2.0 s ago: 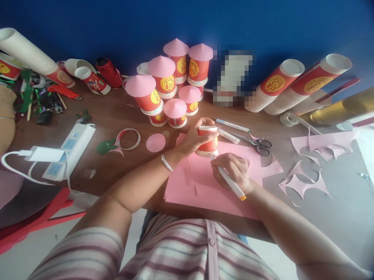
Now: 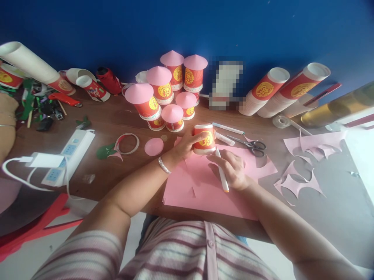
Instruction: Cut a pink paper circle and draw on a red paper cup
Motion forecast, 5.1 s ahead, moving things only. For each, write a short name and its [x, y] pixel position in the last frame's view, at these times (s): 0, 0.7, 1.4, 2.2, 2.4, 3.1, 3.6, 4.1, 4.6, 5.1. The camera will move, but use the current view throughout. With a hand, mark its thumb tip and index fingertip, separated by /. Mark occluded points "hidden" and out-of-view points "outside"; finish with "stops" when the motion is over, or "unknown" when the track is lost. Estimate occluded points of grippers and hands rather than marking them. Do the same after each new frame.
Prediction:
white marker with orange end: [222, 171] [226, 179] stops
left hand: [209, 132]/[213, 134] [211, 135]/[212, 134] [211, 136]/[212, 134] [212, 138]/[212, 133] stops
right hand: [211, 164]/[208, 157] [212, 163]/[212, 164] stops

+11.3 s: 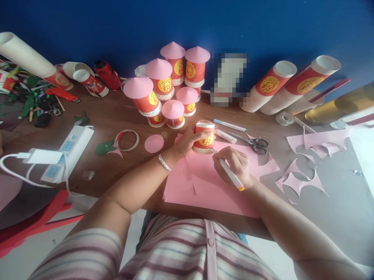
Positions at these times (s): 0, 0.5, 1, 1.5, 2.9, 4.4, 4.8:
right hand: [218, 156]/[215, 159] [212, 161]/[212, 163] [212, 159]/[211, 161] [216, 158]/[214, 161] [214, 159]/[213, 162] [210, 159]/[208, 162] [215, 158]/[213, 160]

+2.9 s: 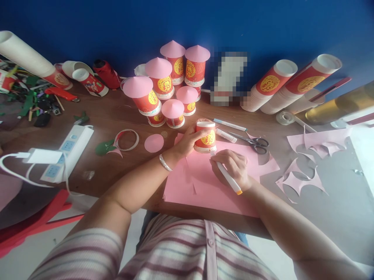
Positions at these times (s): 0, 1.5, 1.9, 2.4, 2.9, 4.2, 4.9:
white marker with orange end: [228, 176] [224, 177] [229, 175] [228, 174] [226, 174] [229, 166] [228, 157]
left hand: [212, 129]/[213, 128] [215, 131]/[212, 129] [215, 131]/[213, 129] [214, 131]/[212, 126] [214, 131]/[213, 127] [210, 127]/[213, 124] [202, 122]/[216, 123]
right hand: [214, 159]/[213, 162] [210, 159]/[208, 162] [215, 157]/[213, 159] [215, 157]/[213, 159] [213, 157]/[211, 159] [219, 155]/[215, 153] [221, 150]/[218, 146]

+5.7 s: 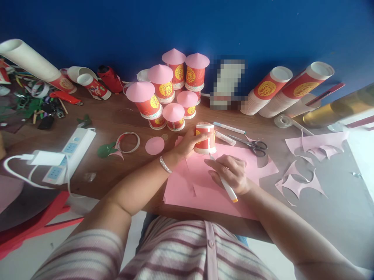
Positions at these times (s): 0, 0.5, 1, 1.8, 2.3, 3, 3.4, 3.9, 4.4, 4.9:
right hand: [211, 169]/[207, 161] [211, 162]/[212, 163] [211, 163]/[212, 167] [212, 161]/[212, 165] [214, 161]/[213, 164] [215, 162]/[213, 165] [211, 163]/[211, 165] [211, 162]/[211, 165] [209, 162]/[208, 165] [208, 160]/[207, 163]

